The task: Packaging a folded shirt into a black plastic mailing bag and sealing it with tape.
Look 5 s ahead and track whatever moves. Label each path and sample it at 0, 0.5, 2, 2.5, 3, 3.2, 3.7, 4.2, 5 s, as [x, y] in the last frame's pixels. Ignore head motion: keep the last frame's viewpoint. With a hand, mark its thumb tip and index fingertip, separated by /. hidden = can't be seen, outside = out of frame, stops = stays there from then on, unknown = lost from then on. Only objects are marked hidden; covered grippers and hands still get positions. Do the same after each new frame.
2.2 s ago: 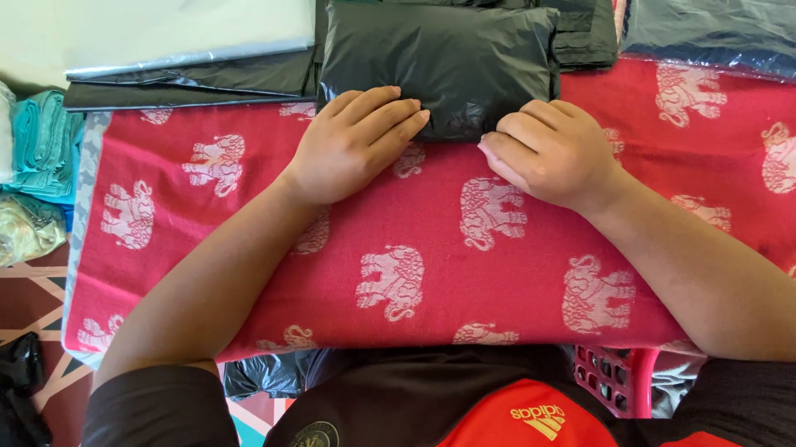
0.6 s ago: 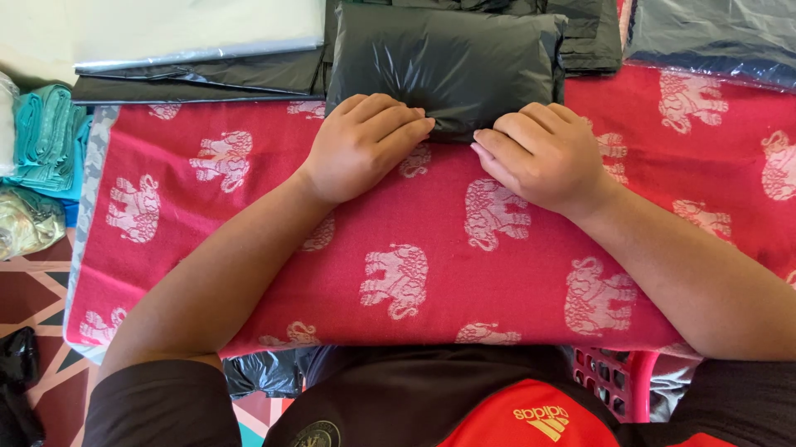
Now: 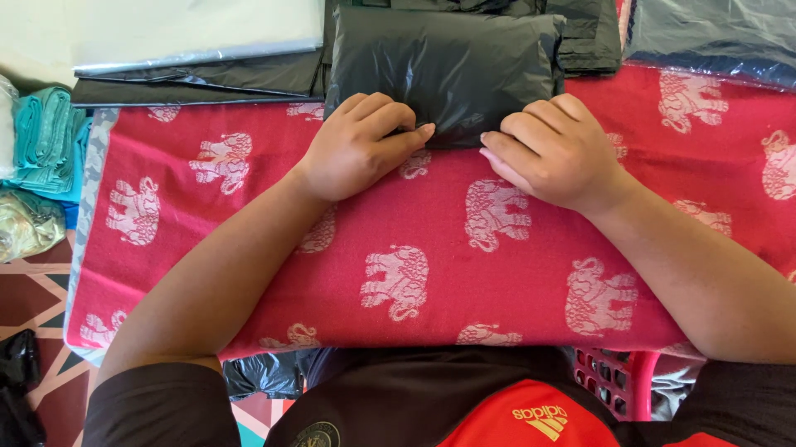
black plastic-wrapped shirt package: [445, 78] [444, 80] [444, 76] [462, 134] [463, 140] stops
left hand: [418, 131]/[424, 134] [413, 136]/[417, 142] [400, 102]/[404, 106] [418, 132]/[445, 114] [445, 163]/[431, 132] [450, 176]/[424, 139] [446, 173]/[422, 144] [444, 176]/[419, 144] [433, 154]/[417, 141]
right hand: [486, 143]/[492, 140] [497, 142]/[508, 149] [532, 108]/[520, 130] [493, 156]/[501, 117] [477, 160]/[492, 123] [480, 164]/[489, 132] [497, 169]/[530, 128] [523, 173]/[539, 126] [572, 104]/[565, 104]

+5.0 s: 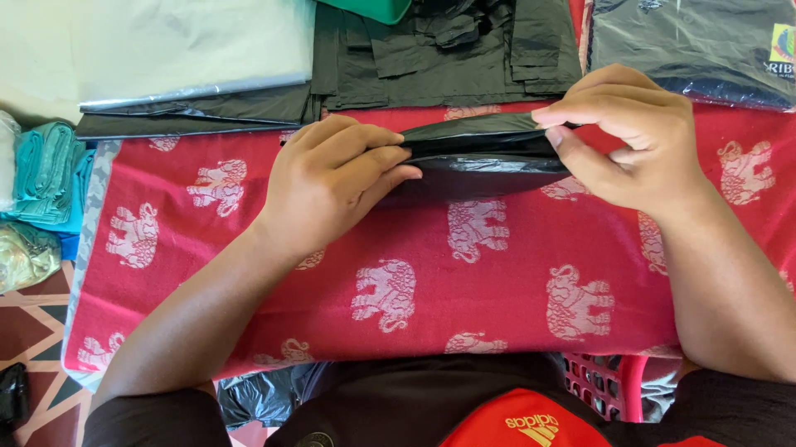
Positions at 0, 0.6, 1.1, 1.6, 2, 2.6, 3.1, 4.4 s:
black plastic-wrapped shirt package: [448, 159] [446, 161] [438, 165] [433, 183] [435, 180] [470, 156] [454, 159] [444, 156]
left hand: [420, 168]/[404, 156] [416, 171]/[402, 162] [375, 189]/[349, 138] [345, 173]/[353, 149] [348, 157]/[360, 140] [450, 117]/[446, 120] [442, 121]/[438, 120] [399, 122]/[397, 117]
right hand: [549, 119]/[541, 119] [508, 156]/[510, 134] [512, 148]/[522, 135] [518, 156]/[521, 139] [525, 145]/[528, 136] [545, 121]/[551, 112] [502, 140]/[497, 102] [492, 130]/[495, 121]

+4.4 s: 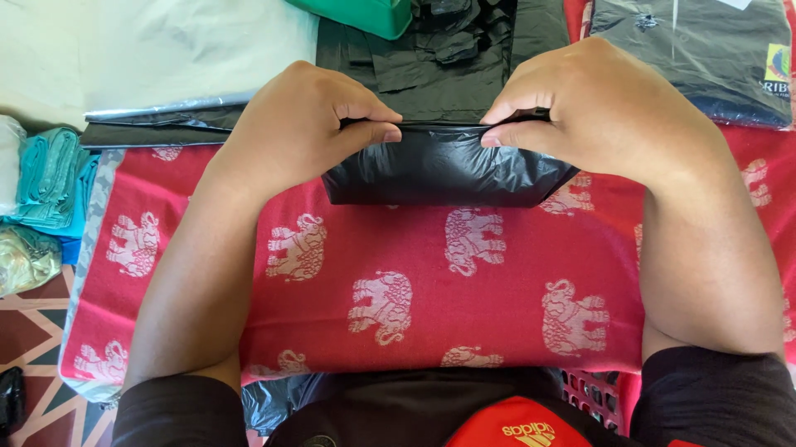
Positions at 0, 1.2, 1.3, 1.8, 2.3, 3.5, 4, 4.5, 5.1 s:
black plastic-wrapped shirt package: [442, 164] [436, 160] [435, 159] [434, 154] [433, 153] [428, 146] [435, 152] [430, 152] [426, 154]
left hand: [399, 131]/[396, 126] [384, 121]/[385, 123] [385, 122]/[385, 122] [332, 143]/[335, 110] [323, 122]/[329, 114] [318, 115]/[317, 117] [426, 143]/[414, 52] [423, 114]/[415, 118] [419, 113]/[413, 115]
right hand: [488, 140]/[492, 131] [552, 130]/[542, 126] [551, 127]/[541, 123] [551, 126]/[546, 123] [555, 119]/[548, 113] [549, 105]/[545, 103] [547, 118]/[540, 113] [550, 116]/[538, 105] [474, 124]/[474, 97]

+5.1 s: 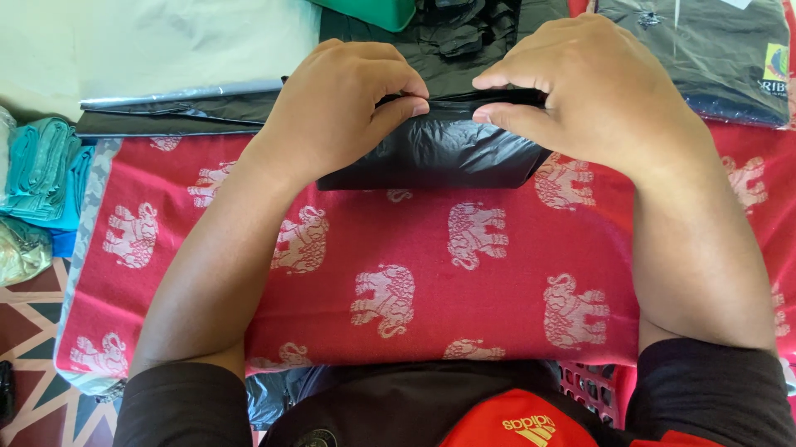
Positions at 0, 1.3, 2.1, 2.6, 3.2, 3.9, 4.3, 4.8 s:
left hand: [424, 102]/[418, 104] [403, 108]/[397, 84] [384, 97]/[383, 103] [377, 100]/[375, 105] [431, 107]/[430, 100] [413, 112]/[408, 100] [398, 105]/[395, 108] [397, 99]/[390, 107]
right hand: [480, 113]/[480, 87] [484, 100]/[479, 103] stops

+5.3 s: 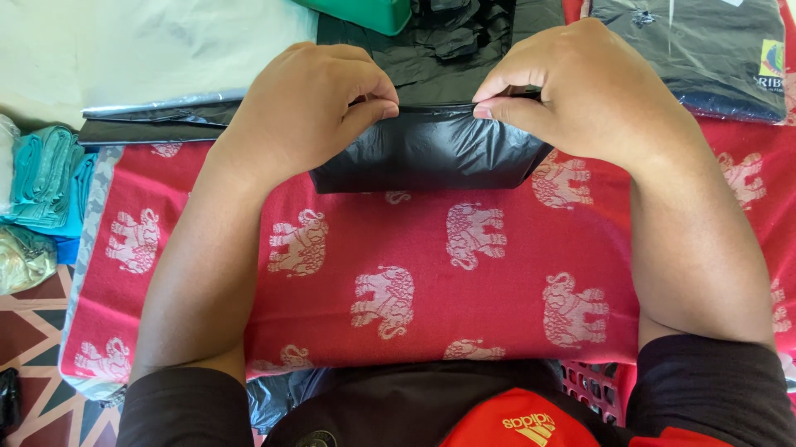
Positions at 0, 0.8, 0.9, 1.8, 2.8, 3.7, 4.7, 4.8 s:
black plastic-wrapped shirt package: [425, 148] [425, 71] [421, 116] [418, 144] stops
left hand: [391, 102]/[384, 110] [388, 73]/[380, 85] [388, 138]/[386, 156] [447, 146]/[460, 106] [448, 178]/[466, 122] stops
right hand: [482, 104]/[479, 113] [473, 68]/[485, 79] [471, 135]/[479, 144] [479, 177]/[477, 183] stops

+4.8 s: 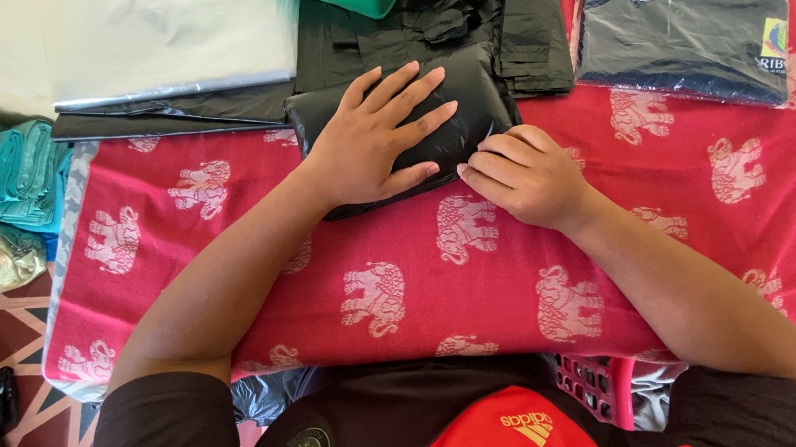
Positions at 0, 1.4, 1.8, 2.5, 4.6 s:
left hand: [439, 166]/[454, 107] [438, 166]/[451, 109] [439, 167]/[451, 108] [403, 192]/[414, 133] [376, 185]/[391, 155]
right hand: [467, 162]/[467, 171] [466, 162]/[465, 170] [466, 162]/[465, 171] [465, 150]/[468, 162] outside

